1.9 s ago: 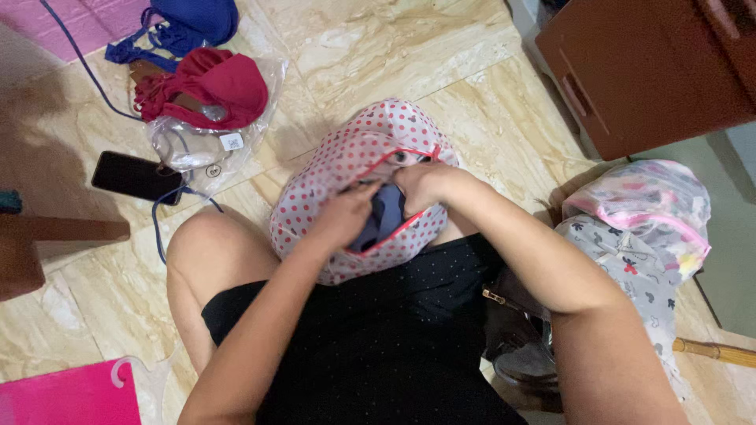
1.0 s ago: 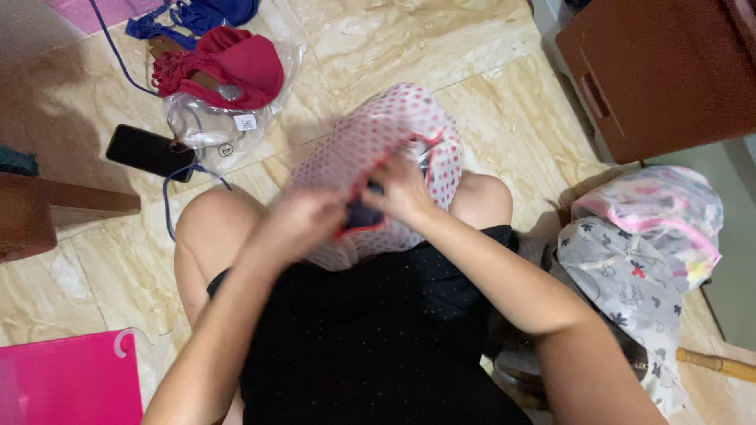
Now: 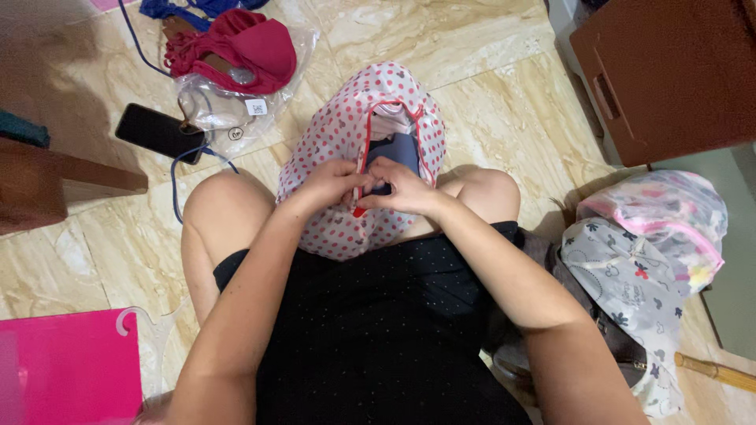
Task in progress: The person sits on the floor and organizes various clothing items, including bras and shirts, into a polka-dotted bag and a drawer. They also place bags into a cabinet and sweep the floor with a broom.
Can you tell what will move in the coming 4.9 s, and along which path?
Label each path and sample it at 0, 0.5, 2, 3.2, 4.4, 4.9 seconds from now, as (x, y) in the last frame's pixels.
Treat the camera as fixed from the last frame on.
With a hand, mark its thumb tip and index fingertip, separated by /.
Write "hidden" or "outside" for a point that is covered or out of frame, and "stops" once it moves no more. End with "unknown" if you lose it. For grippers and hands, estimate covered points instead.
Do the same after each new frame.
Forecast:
red polka-dot mesh bag: (358, 153) (363, 149) (351, 153) (383, 94) (397, 120) (383, 117)
left hand: (370, 179)/(367, 189) (373, 199)/(361, 203) (380, 215)/(369, 216) (421, 155)/(426, 142) (368, 104)/(363, 108) (283, 84)/(274, 91)
right hand: (364, 205)/(370, 189) (396, 198)/(389, 175) (384, 122)/(386, 109) (454, 138)/(448, 121) (434, 126)/(441, 150) (480, 97)/(477, 116)

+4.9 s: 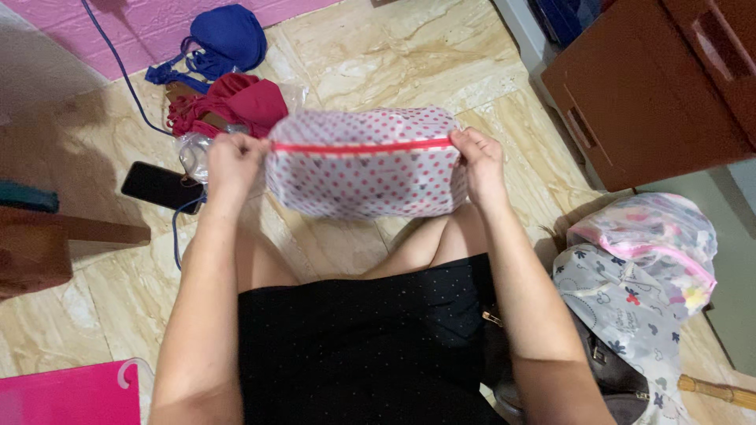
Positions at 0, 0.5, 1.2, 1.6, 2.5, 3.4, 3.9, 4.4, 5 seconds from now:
red polka-dot mesh bag: (366, 162) (373, 161) (398, 168) (421, 172) (382, 179) (404, 157) (419, 163) outside hidden
gray cartoon-print mesh bag: (620, 307) (620, 307) (620, 307) (616, 321) hidden (628, 152) (632, 201) stops
floral mesh bag with pink zipper: (650, 238) (650, 238) (650, 238) (649, 237) hidden (458, 13) stops
left hand: (274, 140)/(267, 147) (345, 180)/(327, 135) (349, 154)/(339, 117) (426, 184)/(438, 157) (445, 211)/(436, 193) (353, 176)/(342, 165) (427, 124)/(413, 142) outside (461, 105)/(478, 71)
right hand: (454, 138)/(452, 154) (395, 154)/(410, 124) (514, 158)/(516, 133) (654, 259)/(660, 259) unknown

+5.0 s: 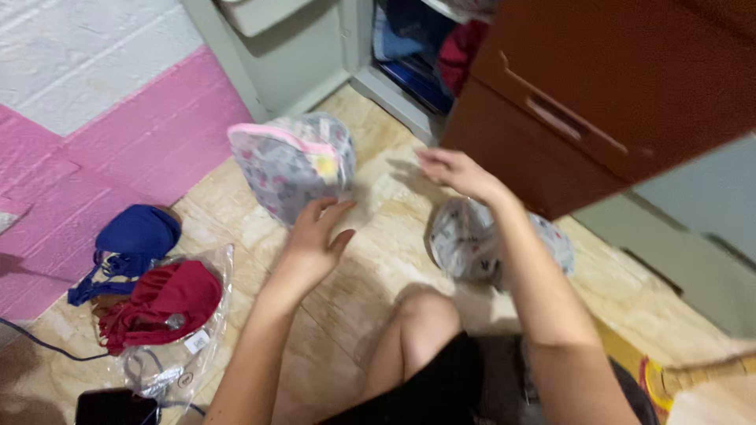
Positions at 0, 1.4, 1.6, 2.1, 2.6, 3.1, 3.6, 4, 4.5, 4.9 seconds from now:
gray cartoon-print mesh bag: (484, 242) (394, 12) outside hidden hidden hidden hidden hidden hidden hidden
floral mesh bag with pink zipper: (293, 165) (293, 165) (293, 165) (298, 170) (317, 280) hidden hidden hidden hidden hidden
brown checkered handbag: (514, 378) (514, 378) (514, 378) (514, 378) (514, 378) (514, 378) (514, 378) (582, 416) (569, 390) (523, 237)
left hand: (351, 231)/(351, 198) (259, 292)/(261, 257) (296, 281)/(293, 250) (276, 300)/(280, 283) (291, 298)/(326, 295) (305, 304)/(320, 284) (385, 310)/(389, 288) (487, 393)/(455, 370) (501, 374)/(472, 360) (436, 303)/(406, 302)
right hand: (430, 167)/(423, 148) outside outside (316, 177)/(345, 142) (349, 222)/(338, 217) outside (597, 258)/(598, 233) (588, 358)/(618, 341) (611, 320)/(632, 329) (610, 166)/(640, 174)

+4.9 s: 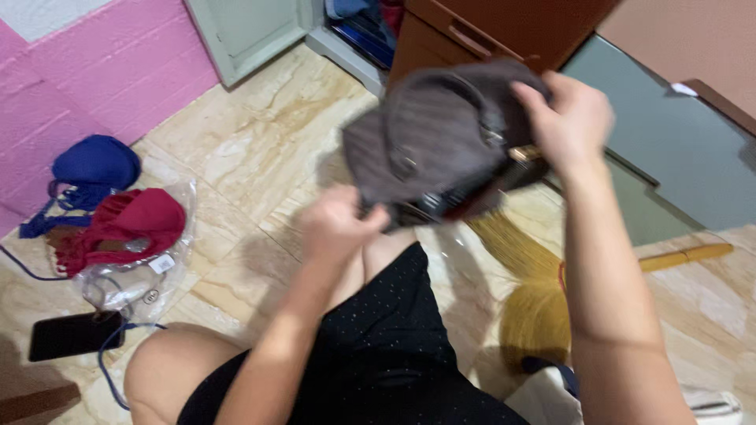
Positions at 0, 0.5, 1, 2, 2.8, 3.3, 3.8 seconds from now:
brown checkered handbag: (446, 142) (275, 129) (306, 142) (306, 142) (306, 142) (276, 117) (293, 100)
left hand: (380, 211)/(354, 213) (265, 205)/(251, 197) (310, 229)/(308, 216) unknown
right hand: (513, 89)/(537, 99) (306, 120)/(311, 106) (452, 227)/(464, 215) (434, 234)/(442, 215) (472, 219)/(488, 212) (477, 232)/(501, 229) (482, 227)/(505, 228)

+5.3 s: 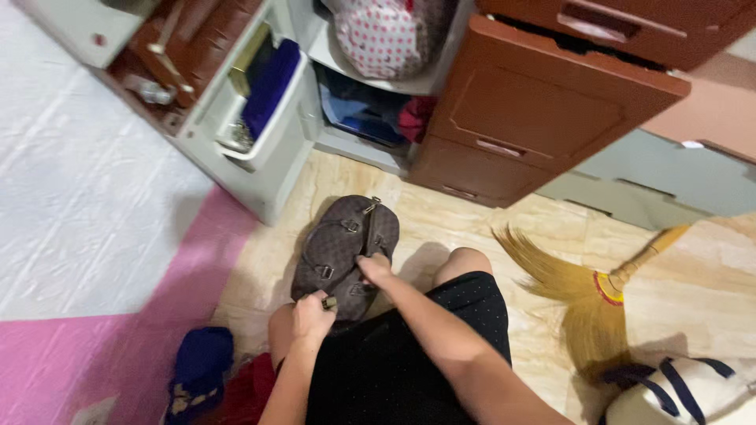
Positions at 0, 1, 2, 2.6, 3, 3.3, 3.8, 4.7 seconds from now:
brown checkered handbag: (345, 257) outside outside hidden hidden hidden outside outside
cream tote bag with navy straps: (673, 392) (673, 392) (673, 392) (673, 392) (670, 348) (691, 376) (448, 147) outside
left hand: (344, 294)/(326, 286) (349, 21)/(361, 22) outside (546, 218)/(553, 192) (542, 259)/(551, 244) (508, 249)/(513, 237) (400, 232)/(408, 230) outside
right hand: (358, 255)/(365, 272) outside outside (588, 180)/(604, 168) (607, 357)/(653, 361) (710, 378)/(716, 367) (517, 190)/(511, 180) outside

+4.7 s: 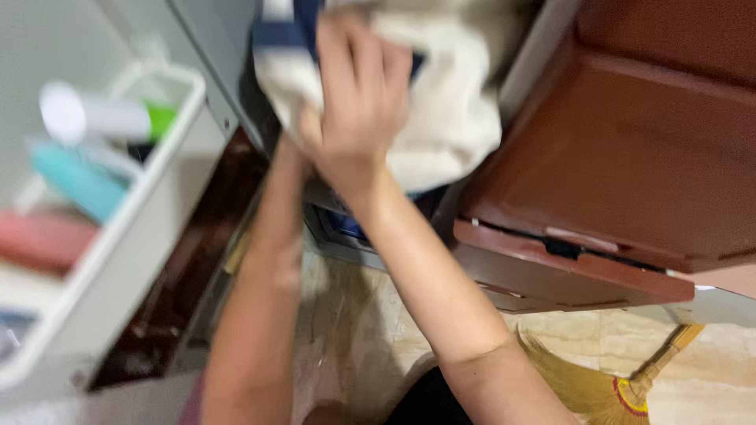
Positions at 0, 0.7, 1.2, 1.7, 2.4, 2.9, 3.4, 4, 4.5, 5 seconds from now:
cream tote bag with navy straps: (396, 94) (396, 2) (516, 9) (547, 80) hidden hidden hidden hidden hidden hidden
light blue denim garment: (337, 206) (337, 206) (337, 206) (337, 206) (337, 206) (346, 208) (343, 322) (388, 381) outside (408, 409)
ripped blue denim shorts: hidden hidden hidden hidden hidden hidden (337, 231) (317, 315) (332, 339) (333, 314)
left hand: (336, 98)/(311, 72) (372, 181)/(364, 127) (435, 108)/(430, 71) (385, 189)/(359, 130) (325, 379)/(319, 357) (335, 363)/(336, 344) (325, 347)/(324, 321) outside/(356, 412) outside/(326, 381) (357, 417)/(362, 396)
right hand: (295, 81)/(298, 24) outside outside unknown

